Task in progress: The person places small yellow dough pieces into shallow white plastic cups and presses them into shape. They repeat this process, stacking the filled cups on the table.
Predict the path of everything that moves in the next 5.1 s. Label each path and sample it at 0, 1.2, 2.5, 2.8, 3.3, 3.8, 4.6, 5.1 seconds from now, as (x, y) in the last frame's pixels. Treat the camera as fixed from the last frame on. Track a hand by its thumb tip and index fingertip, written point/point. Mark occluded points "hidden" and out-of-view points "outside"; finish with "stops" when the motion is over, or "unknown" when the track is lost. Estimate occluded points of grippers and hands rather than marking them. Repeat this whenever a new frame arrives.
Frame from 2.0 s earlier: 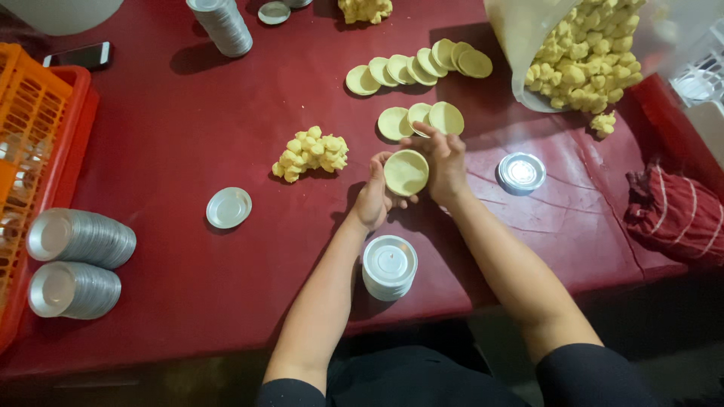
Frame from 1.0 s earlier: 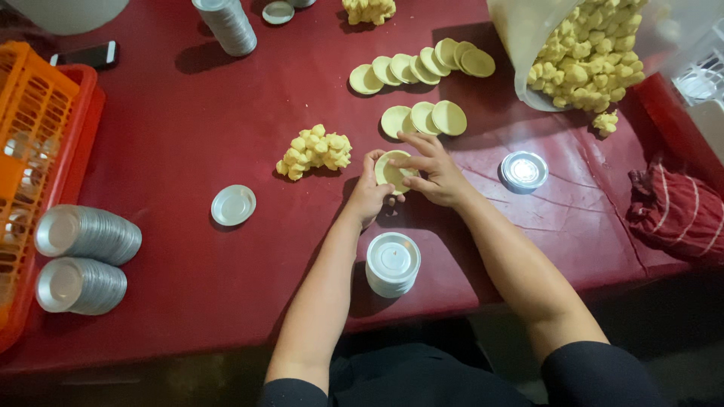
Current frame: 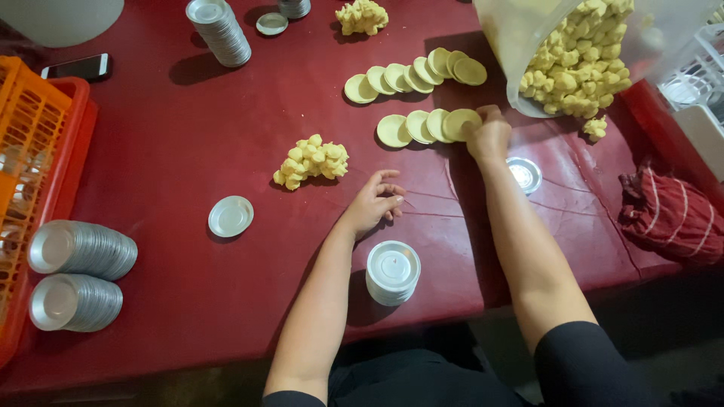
small metal tart tin lined with dough: (462, 124) (473, 98) stops
yellow dough piece: hidden hidden hidden (379, 159) (387, 176) (400, 174) (386, 180) (387, 189)
left hand: (401, 198)/(396, 171) (340, 181)/(330, 171) (333, 180)/(323, 165) (339, 177)/(324, 166) (384, 185)/(368, 170) (371, 184)/(347, 176) (378, 176)/(369, 170) (383, 179)/(379, 174)
right hand: (468, 119)/(478, 109) (332, 173)/(321, 140) (351, 182)/(338, 164) (383, 167)/(383, 151) (384, 186)/(383, 169) (387, 184)/(389, 166) (383, 187)/(385, 167) (380, 193)/(385, 183)

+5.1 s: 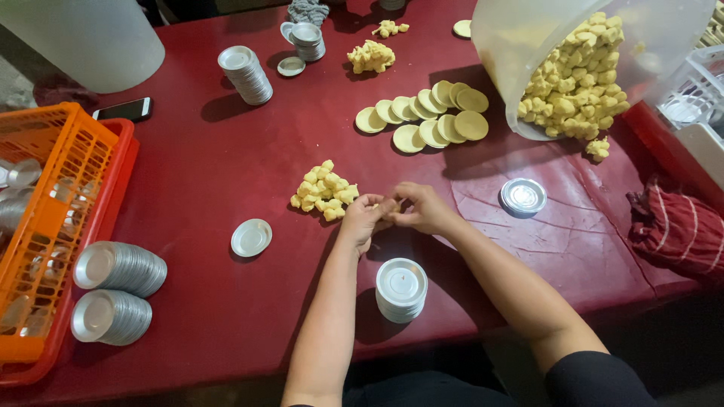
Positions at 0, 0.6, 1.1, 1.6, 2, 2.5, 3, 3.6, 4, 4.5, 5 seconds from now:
small metal tart tin: (402, 282) (402, 282) (402, 282) (402, 282) (401, 275) (412, 226) (393, 204) (396, 209) (395, 208) (399, 213) (402, 214)
left hand: (391, 200)/(388, 195) (394, 217)/(386, 205) (387, 227)/(388, 213) (362, 205)/(355, 198) (414, 274)/(416, 252) (411, 221)/(413, 222) (395, 212)/(396, 203) (404, 204)/(398, 199) (405, 216)/(397, 199) (404, 224)/(397, 197) (406, 226)/(401, 198)
right hand: (388, 212)/(392, 203) (397, 223)/(393, 211) (393, 228)/(387, 218) (413, 188)/(412, 191) (424, 171)/(423, 192) (435, 170)/(432, 189) (406, 214)/(397, 194) (396, 215)/(400, 197) (401, 203)/(402, 200) (400, 205)/(406, 198) (401, 203)/(409, 202)

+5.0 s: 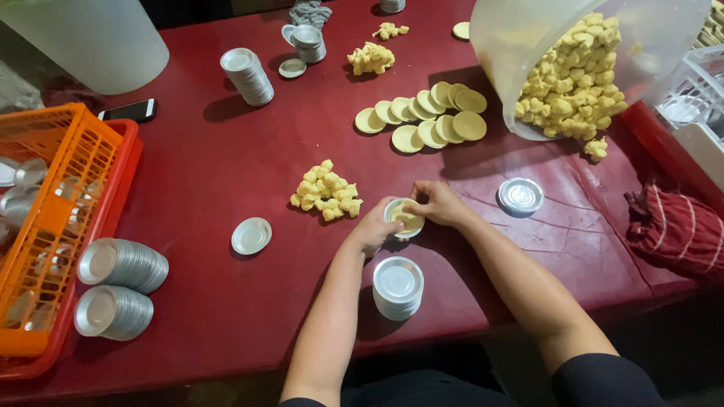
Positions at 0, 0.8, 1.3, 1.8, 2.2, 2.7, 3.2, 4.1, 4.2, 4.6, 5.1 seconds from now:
left hand: (408, 229)/(404, 200) (404, 229)/(402, 200) (409, 222)/(400, 205) (398, 202)/(402, 198) stops

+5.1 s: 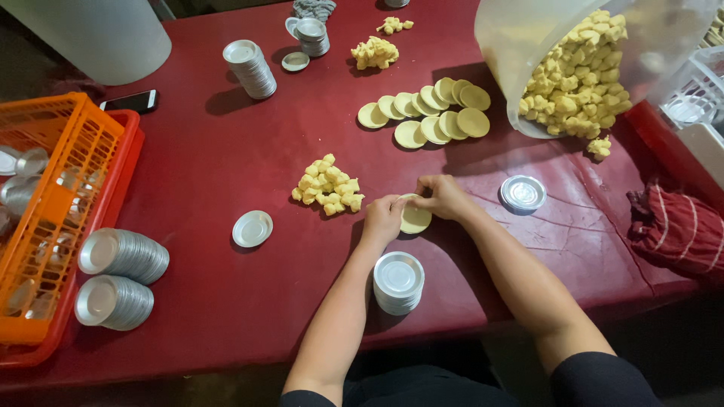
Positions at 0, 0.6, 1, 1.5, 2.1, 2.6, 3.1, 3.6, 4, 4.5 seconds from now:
small metal tart tin: (413, 214) (414, 213) (416, 214) (418, 217) (420, 209) (421, 206) (421, 206) (404, 193) stops
yellow dough piece: (414, 215) (415, 214) (417, 215) (419, 218) (420, 209) (421, 206) (421, 206) (404, 193) stops
left hand: (402, 199)/(405, 198) (405, 199)/(407, 200) (408, 205)/(409, 203) (407, 209)/(412, 202) (411, 203)/(414, 201) (414, 198)/(414, 186) (411, 193)/(418, 187) (403, 208)/(394, 177) (405, 209)/(397, 177) (407, 204)/(399, 175)
right hand: (409, 204)/(416, 198) (413, 199)/(419, 196) (412, 199)/(421, 199) (412, 200)/(422, 200) (427, 183)/(395, 193) (452, 172)/(406, 164) (441, 172)/(404, 166) (415, 191)/(411, 174) (415, 186)/(414, 179) (418, 181)/(409, 171)

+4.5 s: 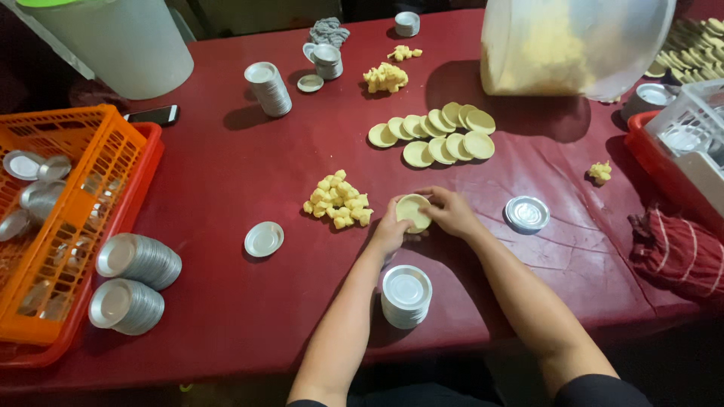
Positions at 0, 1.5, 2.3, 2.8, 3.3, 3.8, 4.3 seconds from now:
small metal tart tin: (413, 213) (506, 148) stops
small metal tart tin: (406, 288) (406, 288) (406, 288) (425, 291) (421, 223) (415, 217) (414, 221)
yellow dough piece: (413, 213) (506, 148) stops
yellow dough piece: hidden (372, 212) (395, 206) (417, 202) (439, 198) (415, 219) (410, 220)
left hand: (412, 221)/(405, 193) (357, 220)/(346, 211) (368, 205)/(357, 196) (433, 293)/(435, 269) (415, 224)/(418, 217) (420, 211)/(413, 213) (416, 216)/(410, 213)
right hand: (423, 199)/(415, 189) (365, 226)/(372, 202) (395, 205)/(389, 198) (435, 216)/(426, 213) (439, 210)/(431, 186) (410, 229)/(414, 213) (414, 217)/(417, 213)

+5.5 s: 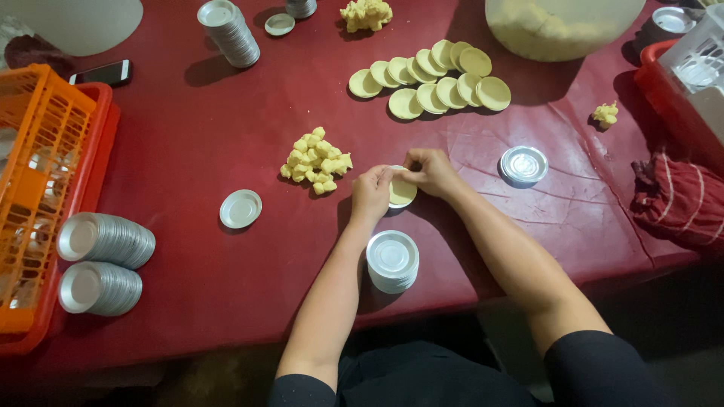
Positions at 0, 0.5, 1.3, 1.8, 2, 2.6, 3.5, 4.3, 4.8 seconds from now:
small metal tart tin: (397, 187) (399, 187) (402, 187) (404, 186) (402, 186) (406, 187) (406, 173) (522, 94) (522, 94)
yellow dough piece: (400, 189) (402, 189) (404, 189) (405, 188) (403, 187) (408, 189) (406, 173) (523, 94) (523, 94)
left hand: (390, 169)/(391, 166) (391, 170)/(393, 167) (393, 170)/(397, 169) (392, 172)/(395, 170) (394, 174)/(395, 170) (393, 172)/(397, 174) (394, 175)/(400, 170) (349, 186)/(336, 161) (334, 176)/(330, 165)
right hand: (396, 175)/(404, 169) (398, 176)/(406, 170) (401, 171)/(406, 169) (402, 175)/(408, 168) (401, 176)/(408, 170) (402, 176)/(406, 168) (426, 147)/(395, 142) (482, 101)/(514, 76) (348, 184)/(351, 168)

